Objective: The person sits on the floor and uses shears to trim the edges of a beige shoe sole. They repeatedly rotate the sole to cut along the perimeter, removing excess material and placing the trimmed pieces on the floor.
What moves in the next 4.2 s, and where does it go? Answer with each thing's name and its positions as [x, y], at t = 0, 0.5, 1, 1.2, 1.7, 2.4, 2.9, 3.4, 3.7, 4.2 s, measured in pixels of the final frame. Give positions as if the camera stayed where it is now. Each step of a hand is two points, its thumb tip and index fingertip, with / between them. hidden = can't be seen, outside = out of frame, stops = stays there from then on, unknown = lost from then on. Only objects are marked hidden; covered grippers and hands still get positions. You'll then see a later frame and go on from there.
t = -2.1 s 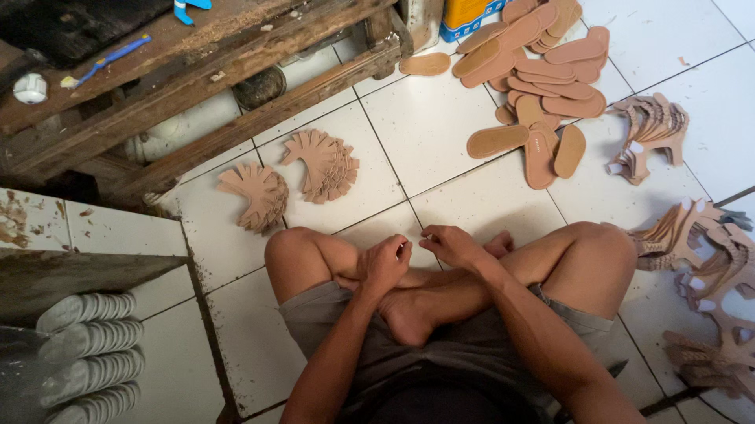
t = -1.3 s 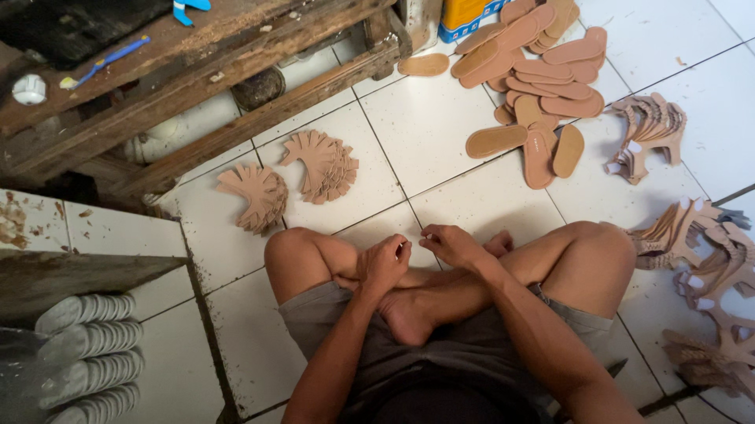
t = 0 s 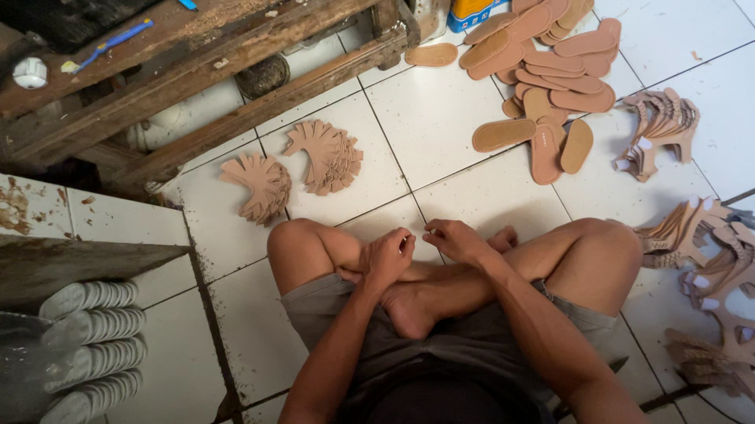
large black shears with wrapped handles: [616, 366] [616, 366] [616, 366] [616, 366] [597, 382] [578, 398] [589, 374] [653, 337] [550, 193] [521, 167]
beige sole with tan underside: [504, 134] [504, 134] [504, 134] [504, 134] [504, 134] [510, 131] [444, 143] [451, 164] [485, 174] [465, 173]
beige sole with tan underside: hidden hidden hidden hidden hidden hidden [439, 183] [468, 205] [459, 234] [447, 234]
left hand: [414, 238]/[409, 238] [385, 203]/[391, 249] [383, 206]/[387, 253] [382, 206]/[386, 252] [423, 192]/[426, 182] [505, 148]/[506, 107] [439, 163]/[438, 155] [422, 163]/[440, 164] [457, 193]/[467, 168] [442, 224]/[426, 172]
right hand: [425, 237]/[427, 230] [465, 191]/[466, 235] [459, 195]/[465, 237] [458, 196]/[461, 238] [607, 245]/[618, 235] [558, 401]/[570, 422] [565, 384]/[583, 386] [635, 321]/[631, 338] [519, 221]/[510, 221] [486, 204]/[489, 196]

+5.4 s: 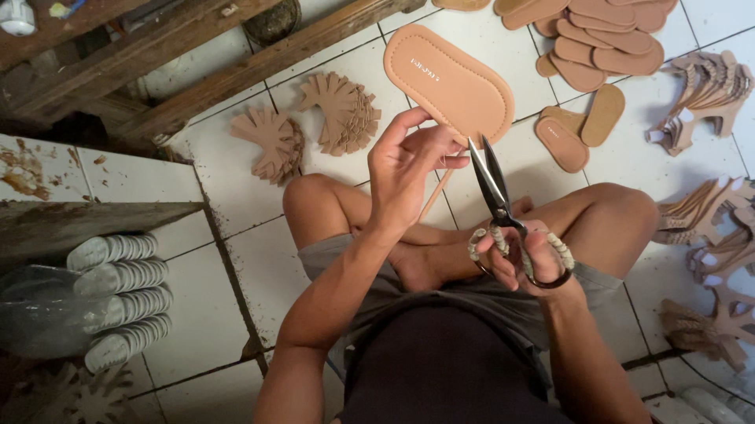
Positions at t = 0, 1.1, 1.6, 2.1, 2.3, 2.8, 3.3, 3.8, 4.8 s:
large black shears with wrapped handles: [500, 212] [499, 219] [493, 212] [572, 181] [581, 162] [570, 154] [519, 167] [510, 216] [573, 139]
beige sole with tan underside: [448, 85] [487, 116] [491, 140] [498, 156] [503, 151] [497, 150] [471, 150] [441, 108] [469, 153]
beige sole with tan underside: [435, 194] hidden [404, 244] [406, 239] [417, 237] [444, 233] hidden hidden [428, 232]
left hand: [441, 132]/[445, 112] [457, 165]/[465, 121] [454, 177]/[460, 106] [470, 196]/[478, 153] [474, 206]/[484, 160] [472, 201]/[485, 171] [473, 180]/[486, 181] [443, 140]/[453, 141] [468, 187]/[473, 182]
right hand: [547, 237]/[484, 248] [538, 242]/[482, 248] [530, 229]/[478, 244] [525, 199]/[519, 197] [537, 188]/[528, 193] [537, 182]/[522, 184] [518, 187]/[494, 204] [561, 247]/[488, 245] [521, 179]/[528, 173]

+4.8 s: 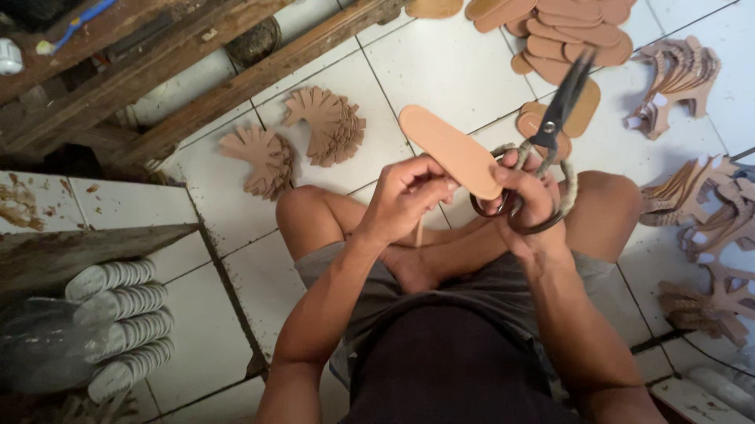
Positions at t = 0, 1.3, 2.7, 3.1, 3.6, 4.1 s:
large black shears with wrapped handles: [549, 130] [495, 220] [529, 94] [465, 163] [554, 120] [527, 165]
beige sole with tan underside: [451, 151] [424, 132] [457, 82] [409, 98] stops
beige sole with tan underside: [419, 232] hidden [388, 176] [414, 170] [442, 143] [448, 194]
left hand: [453, 185]/[458, 180] [433, 162]/[434, 158] [350, 148]/[357, 148] [372, 134]/[379, 137] [418, 157]/[421, 144] [437, 184]/[444, 164]
right hand: [503, 173]/[510, 166] [544, 237]/[485, 254] [478, 117]/[479, 117] [437, 196]/[438, 183] [513, 154]/[512, 146] [496, 185]/[503, 182]

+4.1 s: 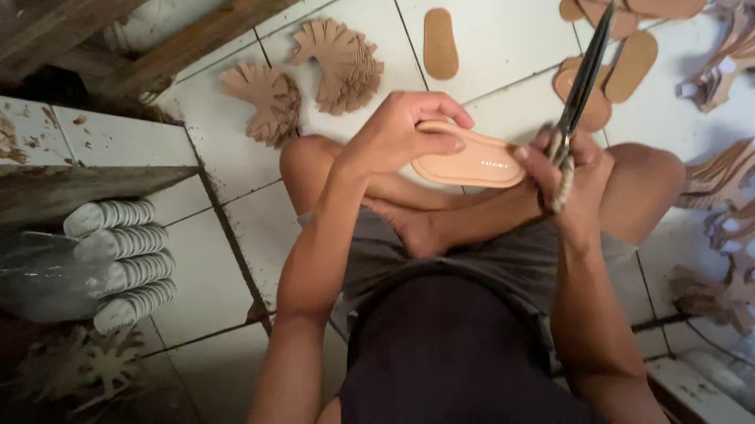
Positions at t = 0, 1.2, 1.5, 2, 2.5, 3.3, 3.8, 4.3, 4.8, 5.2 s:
large black shears with wrapped handles: [564, 132] [510, 179] [500, 183] [498, 185] [498, 187] [499, 190] [501, 190] [555, 157] [543, 153] [562, 162]
beige sole with tan underside: [470, 158] [511, 72] [500, 74] [499, 80] [496, 80] [500, 82] [506, 94] [486, 137] [480, 150] [499, 158]
left hand: [459, 146]/[469, 123] [463, 102]/[475, 69] [456, 102]/[468, 71] [452, 108]/[464, 78] [454, 110]/[464, 78] [454, 113]/[465, 78] [459, 121]/[470, 87] [454, 141]/[466, 111] [453, 139]/[466, 120] [474, 141]/[485, 129]
right hand: [524, 153]/[532, 150] [556, 205]/[486, 213] [547, 207]/[478, 215] [543, 210]/[476, 216] [542, 212]/[476, 218] [537, 218]/[473, 216] [531, 214]/[477, 216] [539, 194]/[589, 167] [531, 190]/[582, 165] [548, 196]/[587, 178]

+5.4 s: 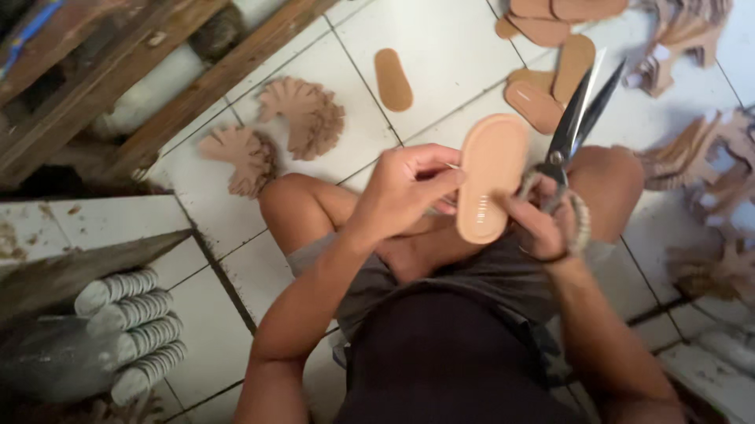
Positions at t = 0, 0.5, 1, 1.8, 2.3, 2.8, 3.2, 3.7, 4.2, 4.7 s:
large black shears with wrapped handles: [557, 159] [556, 121] [568, 117] [522, 205] [474, 206] [538, 133] [528, 72] [527, 58] [491, 110] [611, 84]
beige sole with tan underside: [393, 79] [393, 79] [393, 79] [393, 79] [393, 79] [393, 79] [393, 79] [415, 74] [406, 58] [396, 42]
beige sole with tan underside: [490, 178] [508, 159] [513, 158] [454, 166] [404, 154] [474, 104] [468, 54] [468, 39] [412, 54] [415, 43]
left hand: [457, 173]/[467, 162] [473, 138]/[486, 129] [480, 175]/[490, 180] [432, 156]/[443, 156] [386, 145]/[397, 147] [419, 170]/[419, 163] [412, 97]/[426, 76] [430, 58]/[418, 44] [433, 105]/[424, 64] [477, 133]/[475, 108]
right hand: [504, 192]/[508, 181] [532, 167]/[515, 156] [542, 168]/[543, 172] [576, 211]/[511, 246] [514, 216]/[472, 239] [496, 149]/[511, 135] [491, 91]/[498, 100] [490, 87]/[497, 99] [486, 126]/[492, 121] [587, 86]/[601, 79]

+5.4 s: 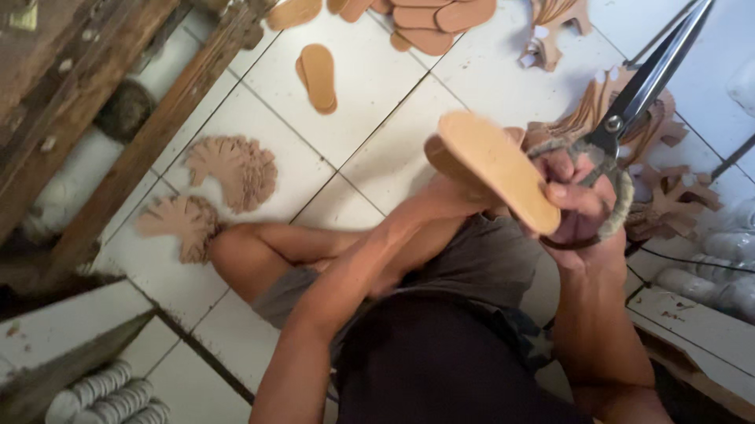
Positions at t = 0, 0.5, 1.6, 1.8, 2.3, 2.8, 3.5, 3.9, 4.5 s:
large black shears with wrapped handles: [611, 127] [585, 115] [469, 192] [468, 210] [466, 220] [494, 165] [499, 160] [458, 214] [484, 212]
beige stitched sole with white logo: [423, 166] [397, 224] [393, 156] [400, 178] [408, 205] [432, 199] [433, 180] [401, 192] [371, 169]
beige sole with tan underside: [500, 171] [500, 122] hidden hidden hidden hidden [342, 281] [353, 279] [366, 257]
beige sole with tan underside: [454, 165] [465, 131] [429, 157] hidden hidden hidden [382, 223] [358, 240] [346, 235]
left hand: [504, 194]/[510, 164] [387, 211]/[396, 191] [367, 166]/[364, 135] [371, 183]/[367, 150] [378, 202]/[381, 173] [388, 172]/[392, 160] [404, 194]/[398, 186] [382, 196]/[378, 187] [356, 182]/[344, 178]
right hand: [557, 190]/[558, 183] [542, 139]/[550, 144] [474, 228]/[449, 221] [510, 227]/[462, 245] [511, 228]/[468, 250] [460, 210]/[461, 204] [458, 198]/[465, 188] [505, 232]/[461, 242] [485, 236]/[476, 223]

